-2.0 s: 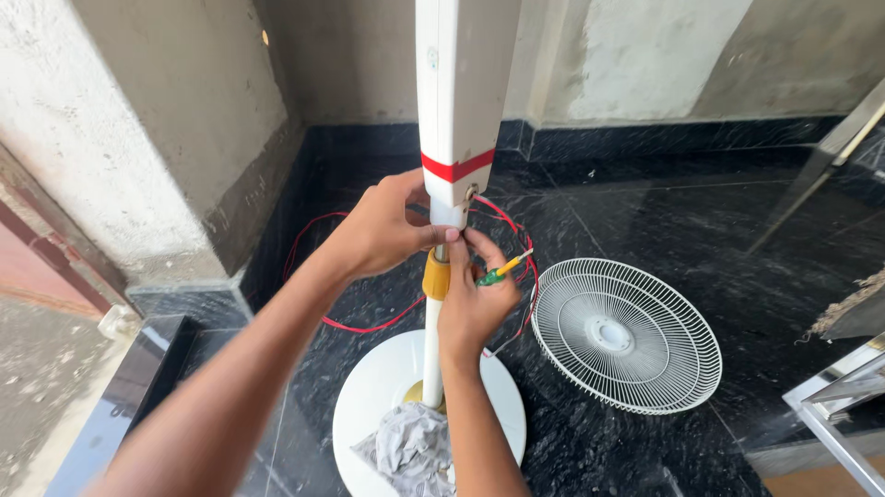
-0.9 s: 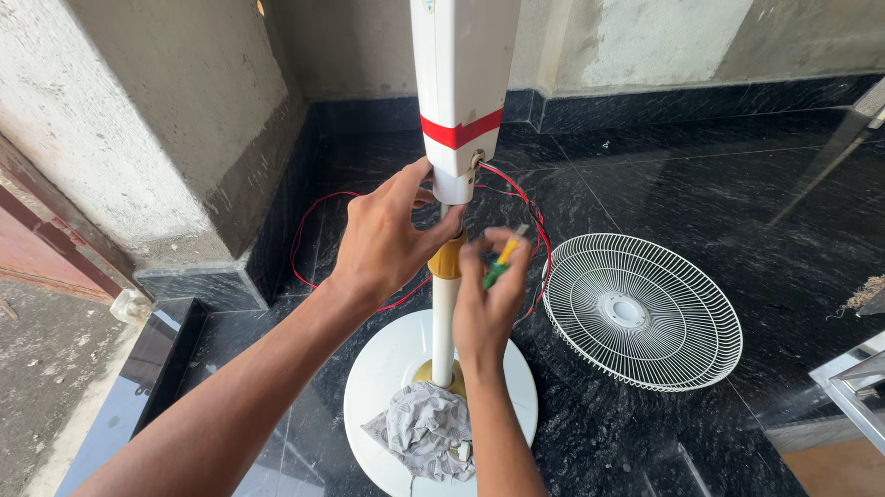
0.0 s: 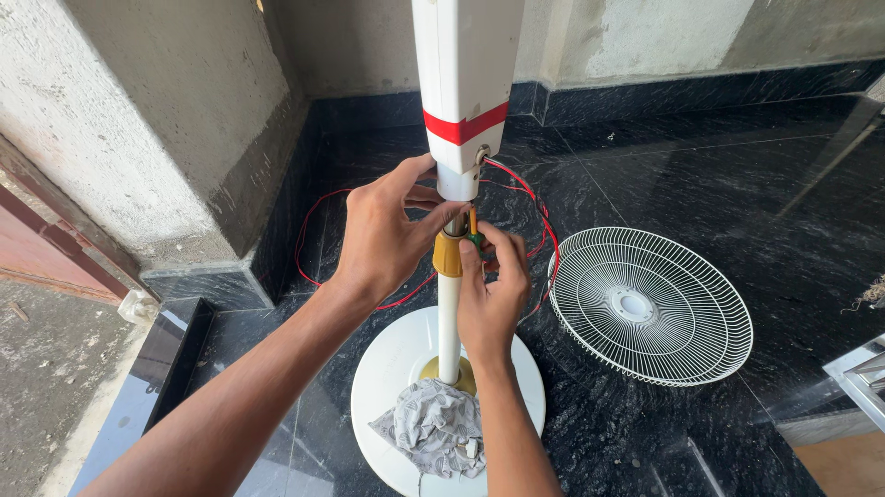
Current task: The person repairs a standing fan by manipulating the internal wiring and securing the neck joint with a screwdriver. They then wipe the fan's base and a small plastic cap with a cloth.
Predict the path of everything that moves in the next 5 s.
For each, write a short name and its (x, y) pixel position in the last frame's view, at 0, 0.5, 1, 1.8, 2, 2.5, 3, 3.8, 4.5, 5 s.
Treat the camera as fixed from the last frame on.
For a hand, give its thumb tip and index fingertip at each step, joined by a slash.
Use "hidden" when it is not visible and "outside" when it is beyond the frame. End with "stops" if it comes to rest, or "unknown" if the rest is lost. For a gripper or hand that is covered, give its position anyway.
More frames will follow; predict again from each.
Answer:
white knob with screw: (472, 447) hidden hidden hidden hidden hidden hidden hidden hidden (478, 368)
left hand: (461, 213)/(444, 159) (475, 211)/(441, 179) (477, 226)/(468, 229) (481, 227)/(465, 232) (477, 225)/(465, 233) (475, 226)/(457, 236) (473, 226)/(455, 237) (472, 230)/(456, 239) (478, 225)/(458, 235) (475, 225)/(455, 232)
right hand: (461, 243)/(470, 224) (460, 241)/(474, 224) (453, 259)/(481, 230) (454, 271)/(482, 246) (451, 276)/(473, 248) (430, 275)/(466, 249) (423, 279)/(466, 250) (431, 281)/(470, 253) (475, 421)/(489, 427) (470, 376)/(483, 357)

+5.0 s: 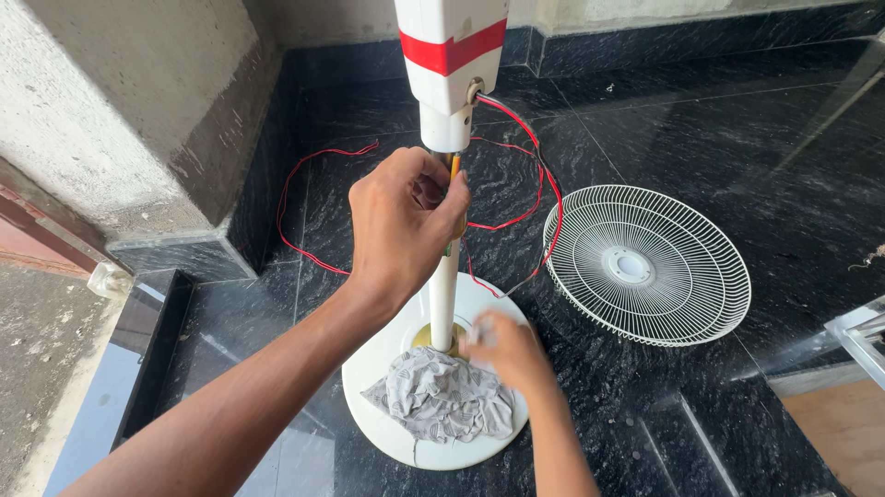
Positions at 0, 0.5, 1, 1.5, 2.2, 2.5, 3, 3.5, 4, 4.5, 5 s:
white knob with screw: (472, 337) (502, 149) (484, 133) (484, 137) (475, 133) (486, 133) (480, 133) (481, 125) (478, 129) (488, 121) (481, 125)
right hand: (463, 345)/(477, 326) (484, 171)/(518, 132) (477, 152)/(490, 106) (473, 156)/(495, 107) (471, 155)/(486, 107) (464, 144)/(499, 118) (466, 148)/(503, 126) (471, 144)/(505, 115) (468, 149)/(491, 115) (475, 138)/(495, 130) (465, 136)/(483, 103)

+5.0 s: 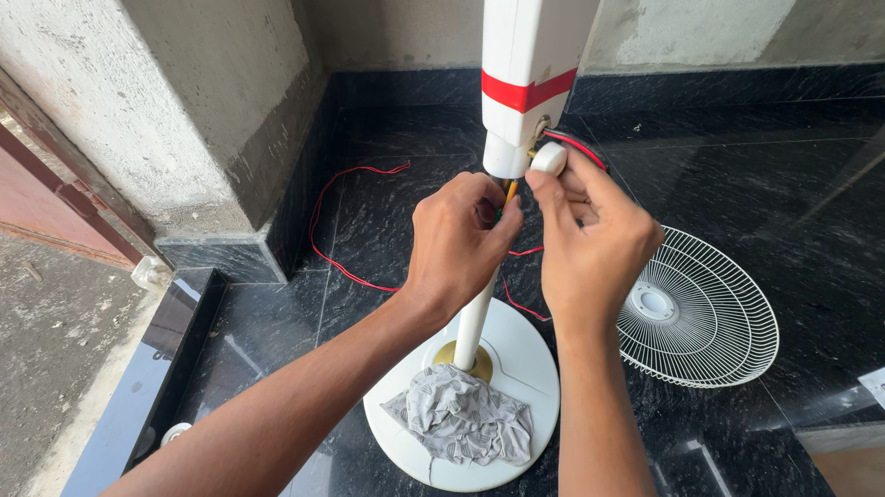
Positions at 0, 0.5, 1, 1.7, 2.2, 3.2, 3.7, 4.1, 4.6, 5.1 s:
right hand: (533, 169)/(551, 142) (537, 149)/(548, 148) (544, 153)/(558, 138) (544, 158)/(567, 144) (550, 155)/(543, 180) (555, 165)/(550, 179) (556, 159)/(554, 162) (556, 158)/(538, 184) (542, 168)/(547, 163) (530, 157)/(551, 144)

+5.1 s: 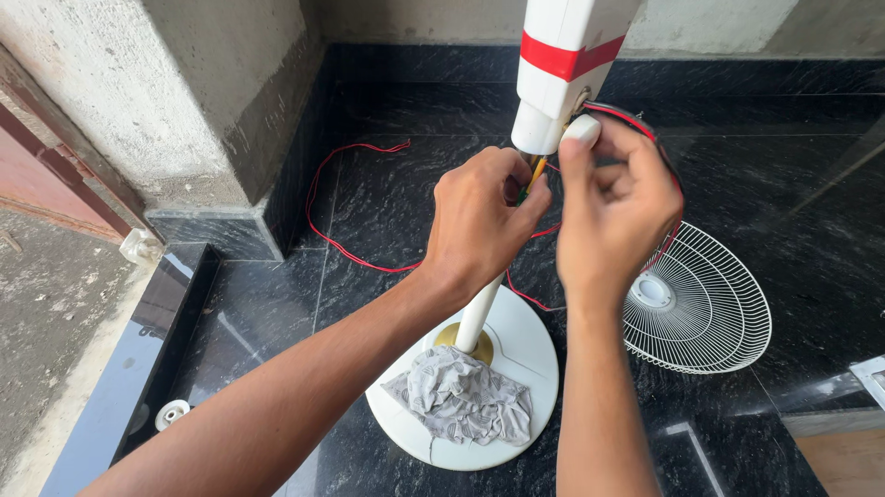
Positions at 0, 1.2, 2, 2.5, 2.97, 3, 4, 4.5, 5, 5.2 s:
green and yellow screwdriver: (536, 174) (532, 174) (529, 174) (531, 174) (528, 177) (528, 178) (503, 118) (497, 125) stops
left hand: (545, 186)/(523, 186) (541, 188)/(522, 184) (538, 184)/(518, 184) (538, 184)/(521, 184) (532, 191)/(517, 187) (531, 192)/(518, 186) (546, 142)/(541, 96) (540, 147)/(542, 112) (544, 150)/(540, 107) (545, 152)/(542, 106)
right hand: (569, 130)/(588, 118) (554, 136)/(583, 105) (560, 146)/(584, 122) (561, 120)/(567, 124) (571, 140)/(580, 111) (571, 143)/(581, 110) (558, 151)/(586, 121) (539, 142)/(565, 124) (554, 142)/(565, 136) (546, 150)/(571, 115)

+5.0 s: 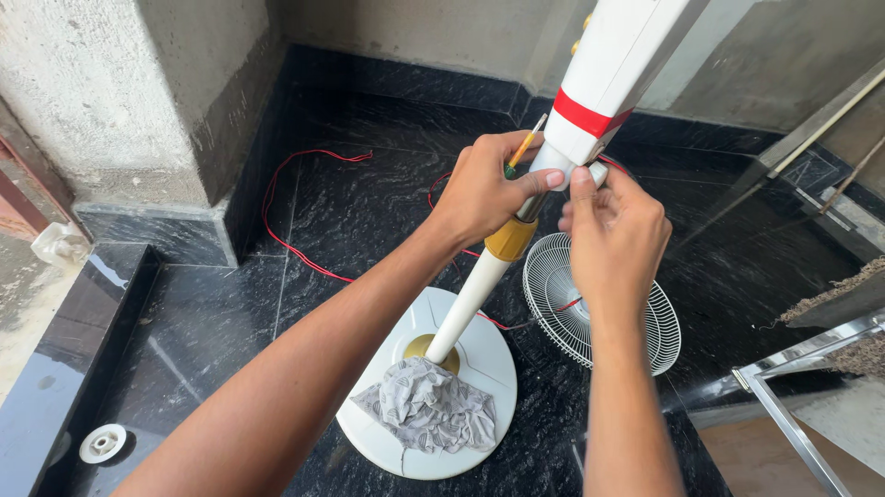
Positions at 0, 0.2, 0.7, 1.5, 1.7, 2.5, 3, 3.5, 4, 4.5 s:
green and yellow screwdriver: (521, 150) (515, 151) (515, 156) (511, 169) (500, 181) (488, 183) (489, 178) (493, 149) outside outside
white standing fan: (589, 117) (587, 116) (581, 118) (589, 109) (595, 118) (591, 129) (582, 145) (630, 131) (640, 137) (760, 99)
left hand: (563, 177)/(555, 140) (563, 179)/(555, 140) (559, 181)/(547, 142) (552, 216)/(542, 152) (554, 235)/(528, 157) (539, 235)/(524, 190) (542, 232)/(525, 186) (566, 173)/(519, 135) outside outside
right hand: (575, 172)/(577, 167) (573, 179)/(592, 152) (573, 174)/(575, 164) outside outside (719, 16)/(678, 20) (679, 45)/(620, 41) outside outside outside

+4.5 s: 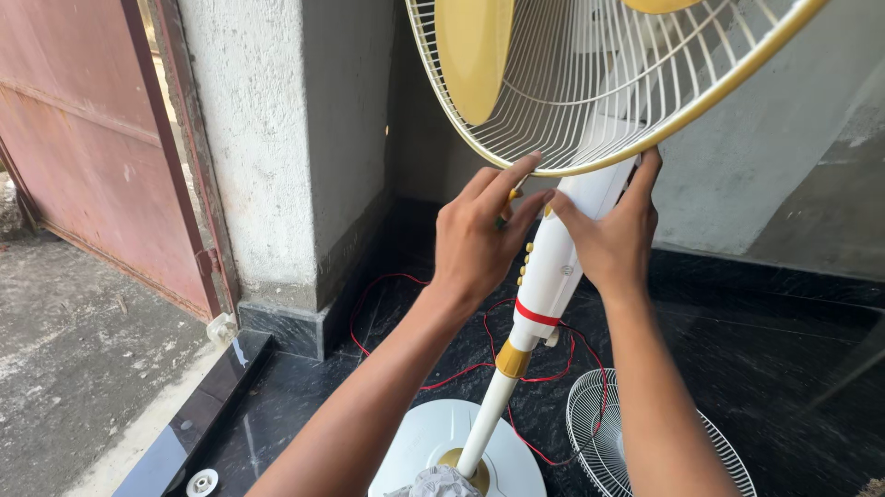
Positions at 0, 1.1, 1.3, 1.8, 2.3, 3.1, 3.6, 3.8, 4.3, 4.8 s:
green and yellow screwdriver: (509, 202) (442, 205) (460, 192) (489, 131) (520, 142) (439, 208) (382, 258) (369, 306) (320, 393) (230, 466)
white standing fan: (538, 315) (531, 309) (530, 300) (533, 289) (544, 303) (548, 305) (553, 318) stops
crumpled grey cloth: (440, 485) (440, 485) (440, 485) (440, 485) (440, 485) (440, 485) (440, 485) outside outside outside
left hand: (552, 202)/(537, 152) (470, 171)/(480, 160) (492, 166)/(502, 154) (525, 110)/(521, 98) (545, 117)/(539, 119) (441, 218)/(437, 200) (377, 283)/(378, 254) (356, 334)/(364, 295) (307, 411)/(310, 398) (221, 486)/(221, 474)
right hand: (550, 196)/(637, 138) (559, 217)/(649, 183) (559, 213)/(648, 180) (557, 208)/(652, 181) (552, 196)/(576, 188) (556, 180)/(649, 146) (431, 472)/(447, 421) outside/(436, 479) outside outside/(407, 496)

